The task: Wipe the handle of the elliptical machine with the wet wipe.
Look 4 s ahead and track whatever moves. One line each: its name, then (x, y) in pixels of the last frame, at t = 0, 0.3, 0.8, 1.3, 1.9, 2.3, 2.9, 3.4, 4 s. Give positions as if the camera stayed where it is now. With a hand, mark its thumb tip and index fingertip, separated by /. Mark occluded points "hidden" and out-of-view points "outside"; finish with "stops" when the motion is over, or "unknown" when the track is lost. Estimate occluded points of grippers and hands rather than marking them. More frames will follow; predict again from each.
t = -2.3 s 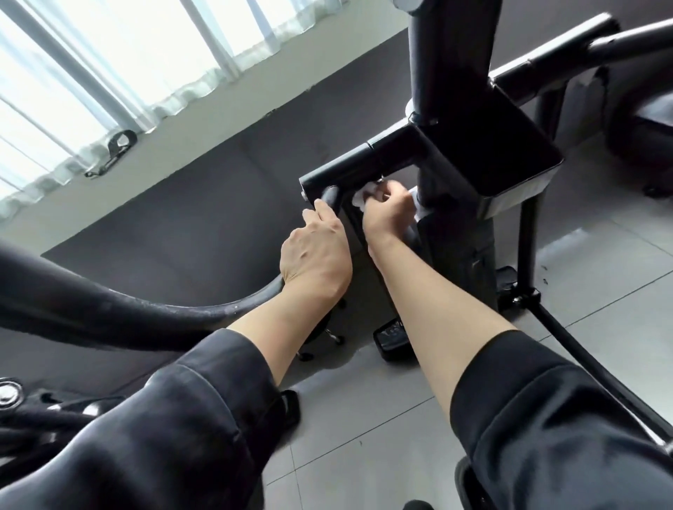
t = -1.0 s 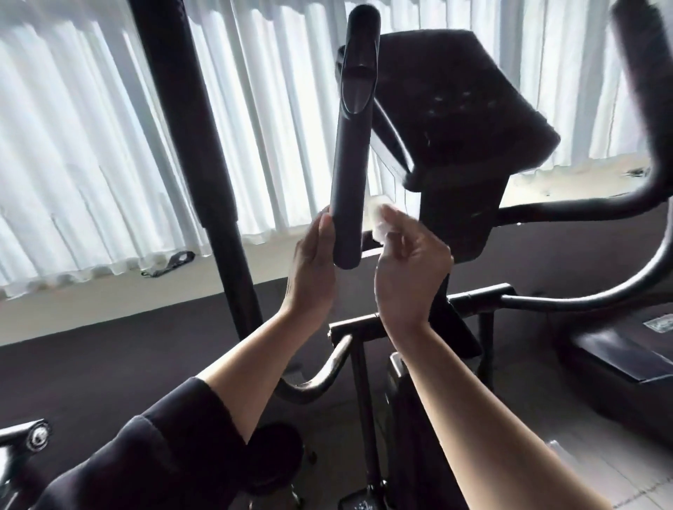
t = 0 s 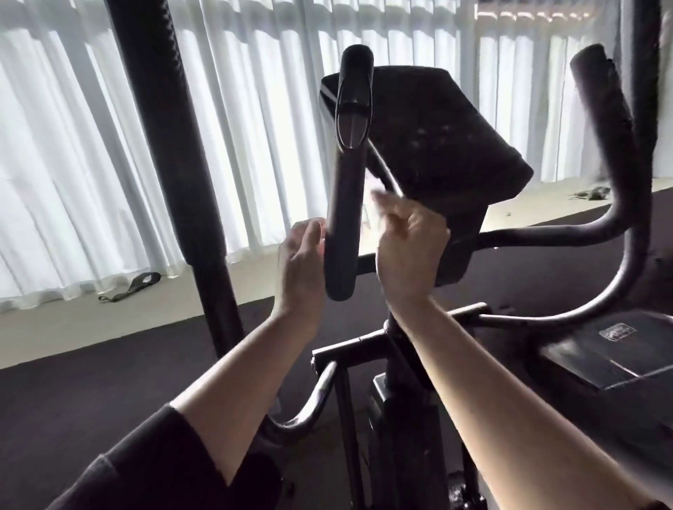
white wet wipe: (372, 195) (372, 285) (364, 265) (421, 286) (440, 276) (456, 274) (457, 229) (452, 273) (423, 239)
left hand: (314, 220)/(336, 232) (328, 265)/(362, 269) (359, 279)/(327, 266) (364, 293)/(320, 281) (415, 260)/(393, 224) (419, 255)/(381, 217) (421, 257)/(383, 220) (422, 257)/(384, 221) (374, 282)/(376, 251)
right hand: (384, 212)/(369, 191) (373, 285)/(362, 274) (371, 276)/(363, 253) (436, 293)/(430, 273) (451, 280)/(435, 274) (467, 279)/(456, 271) (465, 235)/(459, 228) (458, 280)/(448, 272) (433, 250)/(428, 245)

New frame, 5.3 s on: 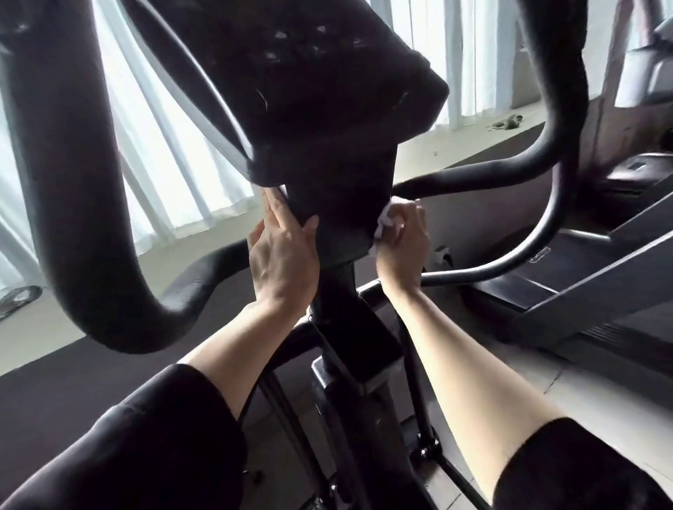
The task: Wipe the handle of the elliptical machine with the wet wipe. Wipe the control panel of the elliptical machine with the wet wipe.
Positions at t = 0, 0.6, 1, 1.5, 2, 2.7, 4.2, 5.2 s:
white wet wipe: (386, 218) (335, 261) (318, 290) (349, 307) (332, 298) (226, 277) (261, 253) (266, 92)
left hand: (311, 216)/(266, 180) (289, 316)/(291, 273) (309, 328)/(303, 264) (309, 333)/(299, 274) (293, 337)/(268, 300) (137, 239)/(66, 206) (134, 253)/(95, 253) (131, 55)/(115, 68)
right hand: (392, 230)/(386, 220) (346, 277)/(334, 266) (322, 288)/(319, 286) (347, 302)/(346, 311) (331, 296)/(328, 294) (199, 299)/(173, 288) (294, 275)/(251, 269) (302, 94)/(271, 82)

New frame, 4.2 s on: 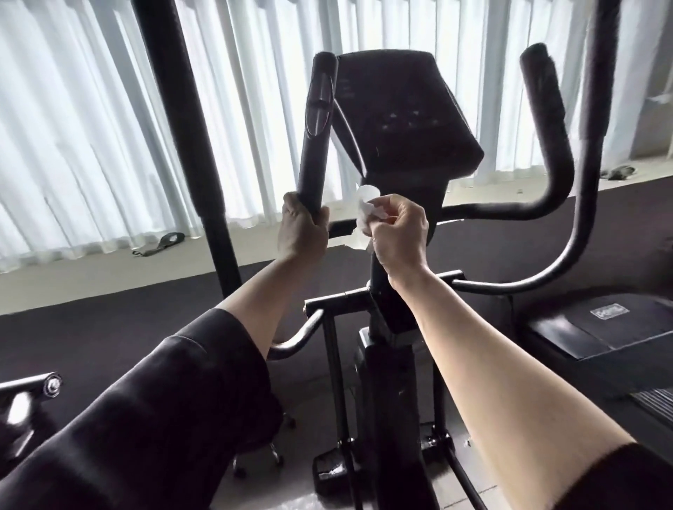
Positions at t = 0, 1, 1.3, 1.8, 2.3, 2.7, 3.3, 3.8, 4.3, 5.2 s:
white wet wipe: (366, 212) (379, 148) (376, 145) (356, 123) (365, 124) (366, 121) (370, 84) (345, 74) (373, 58) (401, 49)
left hand: (321, 205)/(305, 203) (335, 134)/(328, 138) (331, 138)/(328, 143) (340, 132)/(328, 140) (345, 98)/(340, 95) (345, 98)/(340, 95) (327, 82)/(328, 84) (347, 104)/(319, 101) (339, 114)/(313, 104) (346, 100)/(323, 78)
right hand: (375, 224)/(362, 216) (396, 151)/(383, 143) (380, 146)/(376, 142) (362, 128)/(355, 126) (372, 140)/(358, 143) (367, 142)/(355, 138) (359, 106)/(352, 87) (345, 93)/(331, 77) (366, 70)/(360, 57) (381, 62)/(383, 51)

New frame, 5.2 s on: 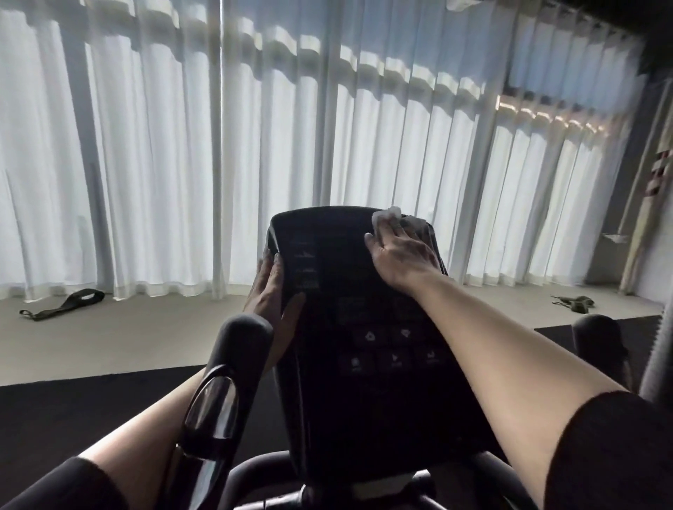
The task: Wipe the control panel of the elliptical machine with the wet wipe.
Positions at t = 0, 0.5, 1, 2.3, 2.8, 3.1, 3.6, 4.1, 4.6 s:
white wet wipe: (395, 222) (419, 240) (422, 255) (387, 301) (453, 336) (464, 361) (467, 365) (441, 364) (440, 320)
left hand: (304, 291)/(280, 241) (329, 314)/(297, 239) (327, 315)/(297, 245) (376, 258)/(368, 213) (358, 363)/(290, 315) stops
right hand: (367, 234)/(372, 213) (397, 263)/(401, 231) (390, 274)/(405, 245) (354, 334)/(347, 292) (431, 372)/(425, 324) (454, 399)/(436, 350) (467, 372)/(457, 357) (447, 375)/(436, 367) (446, 330)/(436, 325)

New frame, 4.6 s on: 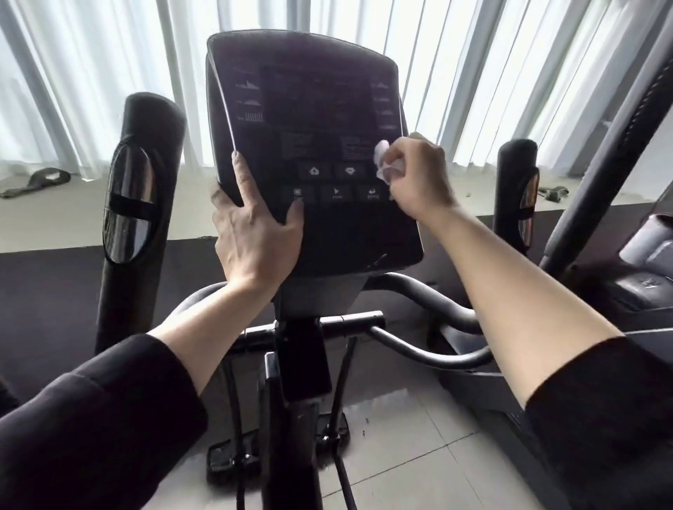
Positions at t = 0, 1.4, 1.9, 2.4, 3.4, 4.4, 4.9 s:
white wet wipe: (386, 161) (411, 248) (373, 255) (411, 210) (401, 94) (319, 179) (322, 131)
left hand: (298, 195)/(231, 148) (334, 225)/(313, 184) (322, 218)/(314, 184) (318, 219)/(312, 185) (360, 203)/(347, 159) (289, 216)/(214, 192) (290, 214)/(216, 192)
right hand: (390, 171)/(382, 167) (399, 279)/(393, 247) (390, 285)/(377, 251) (423, 234)/(404, 238) (403, 107)/(397, 133) (329, 210)/(313, 191) (331, 148)/(317, 135)

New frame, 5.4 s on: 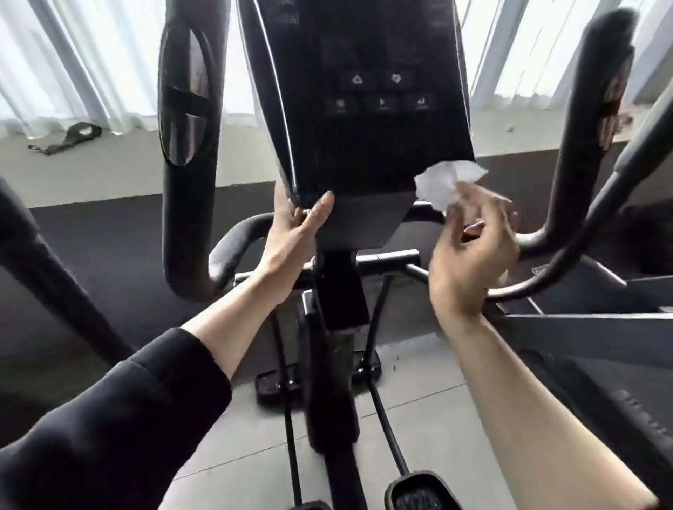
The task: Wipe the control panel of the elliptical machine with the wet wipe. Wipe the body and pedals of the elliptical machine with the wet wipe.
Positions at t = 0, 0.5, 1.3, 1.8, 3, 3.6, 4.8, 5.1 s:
white wet wipe: (447, 183) (373, 246) (405, 215) (405, 186) (404, 237) (379, 253) (360, 249) (370, 228)
left hand: (338, 199)/(306, 174) (316, 264)/(312, 207) (359, 235)/(333, 203) (351, 179)/(328, 192) (354, 247)/(324, 207) (319, 263)/(301, 202) (318, 258)/(301, 203) (314, 256)/(306, 205)
right hand: (458, 207)/(458, 192) (375, 246)/(376, 242) (411, 218)/(425, 216) (410, 197)/(404, 190) (401, 243)/(403, 231) (387, 252)/(383, 249) (350, 243)/(356, 243) (361, 222)/(365, 224)

